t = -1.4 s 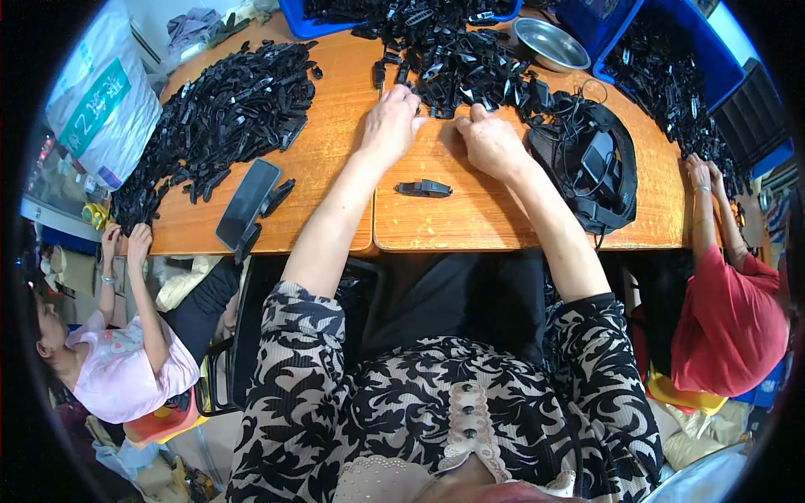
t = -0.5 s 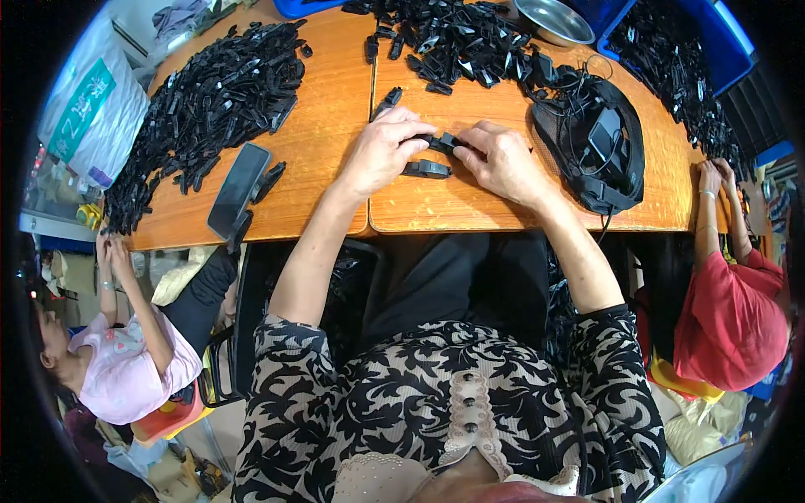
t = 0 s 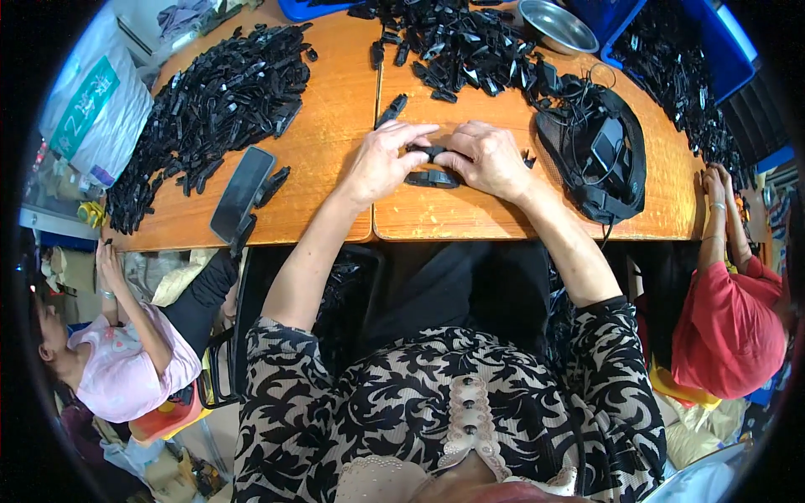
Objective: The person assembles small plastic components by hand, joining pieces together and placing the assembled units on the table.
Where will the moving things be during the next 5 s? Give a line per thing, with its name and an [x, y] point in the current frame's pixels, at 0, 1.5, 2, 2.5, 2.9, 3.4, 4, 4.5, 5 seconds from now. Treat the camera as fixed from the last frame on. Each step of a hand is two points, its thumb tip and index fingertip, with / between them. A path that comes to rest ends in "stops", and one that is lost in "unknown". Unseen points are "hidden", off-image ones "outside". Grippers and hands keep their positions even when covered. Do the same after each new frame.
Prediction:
black plastic clip: [392, 109] [418, 127] [424, 120] [427, 150] stops
black plastic clip: hidden hidden hidden hidden [421, 108] [407, 119] [419, 139] [421, 140] [423, 155]
small black plastic cap: hidden hidden hidden hidden [475, 118] [464, 132] [450, 141] hidden hidden
left hand: [424, 157]/[434, 131] [415, 136]/[422, 113] [420, 136]/[430, 112] [418, 89]/[428, 71] [412, 116]/[415, 101] [403, 130]/[403, 107] [417, 148]/[427, 123] [420, 150]/[429, 124] [381, 62]/[381, 47]
right hand: [441, 158]/[447, 147] [450, 137]/[450, 123] [433, 135]/[437, 125] [485, 103]/[484, 82] [480, 114]/[486, 104] [474, 131]/[473, 125] [463, 149]/[461, 137] [439, 141]/[446, 132] [453, 122]/[447, 106]

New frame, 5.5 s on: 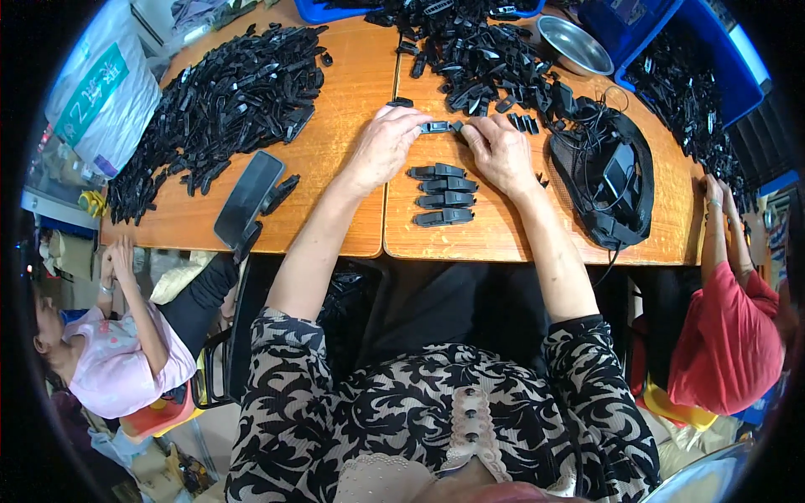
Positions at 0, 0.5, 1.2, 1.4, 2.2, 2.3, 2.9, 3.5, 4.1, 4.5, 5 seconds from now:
black plastic clip: [431, 127] [425, 136] [436, 143] [431, 143] [494, 170] [482, 174] hidden hidden hidden hidden hidden
black plastic clip: hidden hidden hidden hidden hidden hidden hidden hidden hidden [432, 149] [453, 188]
small black plastic cap: [458, 127] [456, 137] [458, 143] hidden hidden hidden hidden hidden hidden hidden hidden
small black plastic cap: hidden hidden hidden hidden hidden [498, 140] [474, 150] [473, 160] [472, 170] [476, 169] [482, 176]
left hand: [418, 132]/[428, 118] [419, 144]/[432, 119] [427, 149]/[440, 122] [427, 150]/[438, 124] [486, 188]/[473, 147] [464, 186]/[460, 164] [323, 230]/[320, 203] [455, 30]/[450, 16] [426, 65]/[425, 54] [430, 174]/[426, 146] [437, 188]/[455, 168]
right hand: [467, 132]/[476, 131] [463, 143]/[464, 132] [470, 151]/[470, 140] [446, 142]/[451, 138] [490, 128]/[485, 115] [498, 147]/[497, 132] [481, 158]/[483, 147] [488, 170]/[491, 167] [479, 162]/[479, 160] [472, 178]/[476, 164] [473, 186]/[485, 178]

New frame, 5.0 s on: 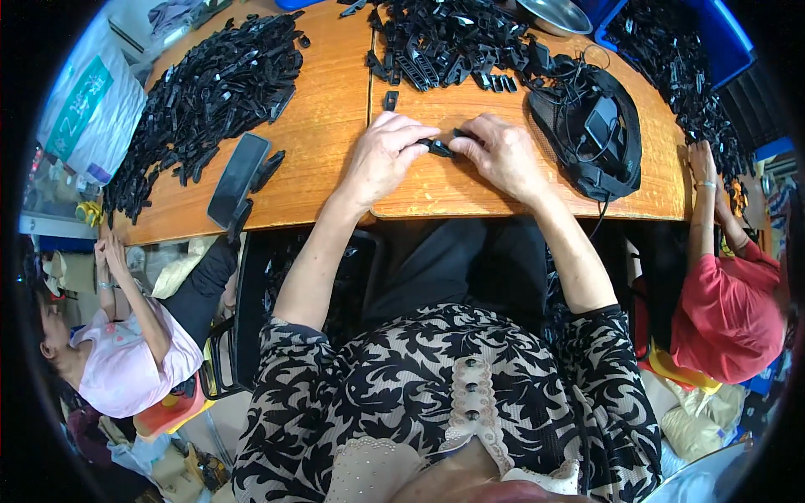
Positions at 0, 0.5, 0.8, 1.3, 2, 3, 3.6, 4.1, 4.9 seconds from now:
black plastic clip: [431, 146] [405, 148] [400, 172] stops
black plastic clip: hidden hidden hidden [393, 74] [396, 136] [412, 152] stops
black plastic clip: hidden hidden hidden hidden hidden hidden [393, 104] [407, 121] [424, 131]
small black plastic cap: [390, 101] [390, 101] [411, 114] [449, 141] [431, 134] hidden hidden hidden hidden
small black plastic cap: hidden hidden hidden hidden hidden hidden [458, 117] [441, 119] hidden
left hand: [418, 150]/[435, 129] [405, 157]/[413, 129] [376, 140]/[382, 116] [394, 85]/[393, 65] [400, 142]/[407, 112] [386, 80]/[403, 54] [396, 122]/[395, 99] [404, 130]/[408, 110] [413, 67]/[411, 56]
right hand: [454, 144]/[465, 136] [420, 158]/[421, 144] [404, 115]/[389, 105] [452, 146]/[459, 134] [441, 145]/[439, 131] [406, 105]/[417, 96] [471, 119]/[473, 116] [450, 125]/[450, 114] [488, 87]/[495, 80]

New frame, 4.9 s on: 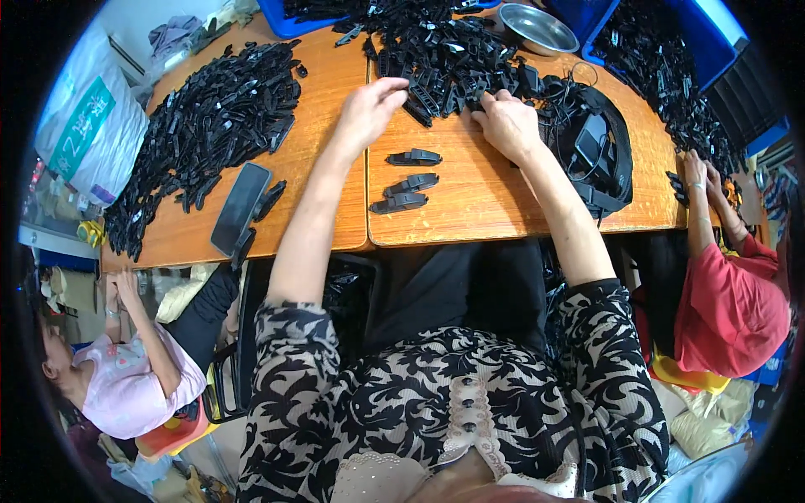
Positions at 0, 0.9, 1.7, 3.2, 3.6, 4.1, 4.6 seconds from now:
black plastic clip: [416, 111] [416, 121] [415, 140] [428, 149] stops
black plastic clip: hidden hidden hidden [407, 121] [394, 125] [405, 131] [425, 128]
left hand: [406, 97]/[404, 86] [416, 132]/[418, 107] [408, 146]/[417, 126] [406, 127]/[406, 116] [380, 117]/[376, 112] [400, 122]/[420, 113] [417, 131]/[429, 113]
right hand: [478, 113]/[485, 106] [477, 136]/[475, 132] [452, 145]/[452, 136] [476, 110]/[475, 94] [473, 134]/[470, 122] [471, 141]/[467, 125] [449, 133]/[450, 123]

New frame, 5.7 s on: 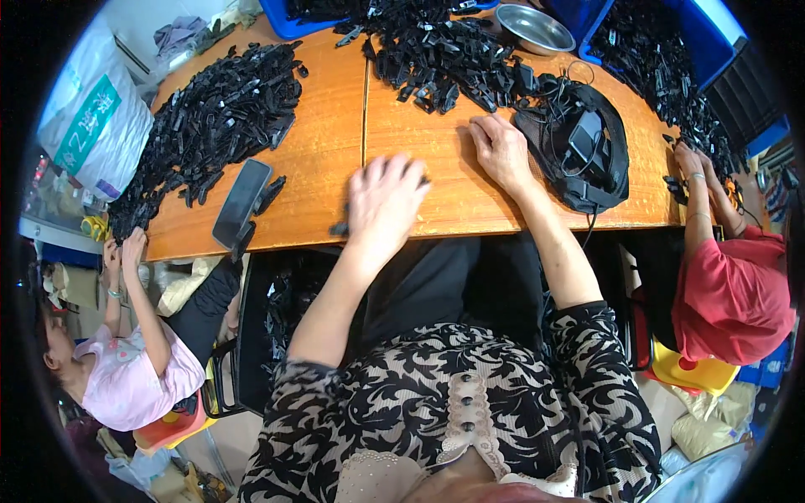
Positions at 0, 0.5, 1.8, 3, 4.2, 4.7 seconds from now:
black plastic clip: hidden hidden [393, 150] [396, 185] [398, 199] [398, 199]
black plastic clip: hidden hidden [412, 154] [367, 145] [429, 151] [419, 167]
left hand: [424, 188]/[417, 167] [325, 158]/[317, 131] [392, 180]/[410, 160] [396, 193]/[402, 168] [405, 155]/[428, 138] [412, 170]/[412, 152]
right hand: [473, 127]/[475, 124] [441, 112]/[449, 98] [452, 178]/[452, 165] [418, 186]/[412, 171] [456, 163]/[457, 151] [480, 164]/[481, 140]

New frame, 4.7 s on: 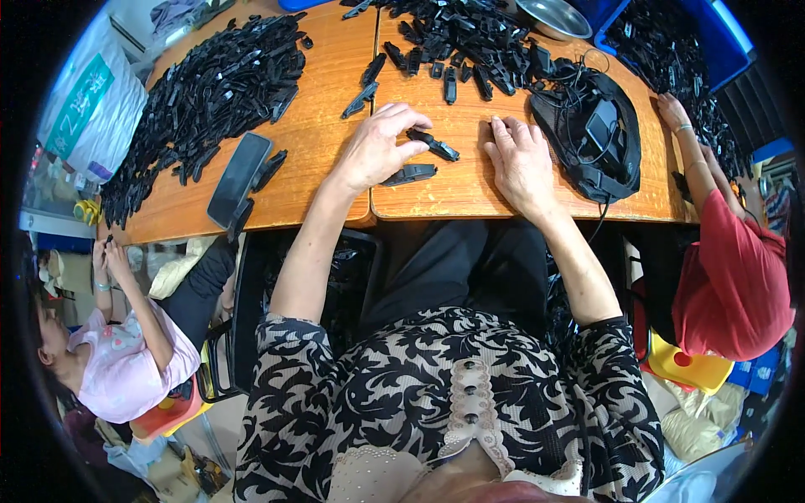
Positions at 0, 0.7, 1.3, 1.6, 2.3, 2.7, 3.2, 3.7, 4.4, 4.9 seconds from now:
black plastic clip: [360, 99] [360, 99] [360, 99] [359, 98] [411, 108] [418, 122] [425, 127] [423, 127] [420, 127] [437, 156]
small black plastic cap: hidden hidden hidden hidden [448, 109] [462, 139] [457, 140] [446, 127] hidden hidden
left hand: [423, 146]/[424, 127] [421, 148]/[426, 130] [422, 152]/[429, 129] [352, 106]/[347, 82] [403, 116]/[406, 100] [406, 128]/[412, 111] [413, 135]/[419, 114] [415, 136]/[421, 115] [415, 139]/[421, 113] [440, 168]/[432, 145]
right hand: [493, 144]/[496, 119] [493, 150]/[490, 132] [438, 152]/[435, 140] [499, 94]/[492, 81] [459, 121]/[448, 103] [470, 131]/[466, 121] [464, 147]/[460, 135] [453, 134]/[453, 122] [434, 135]/[442, 128] [503, 103]/[503, 102]

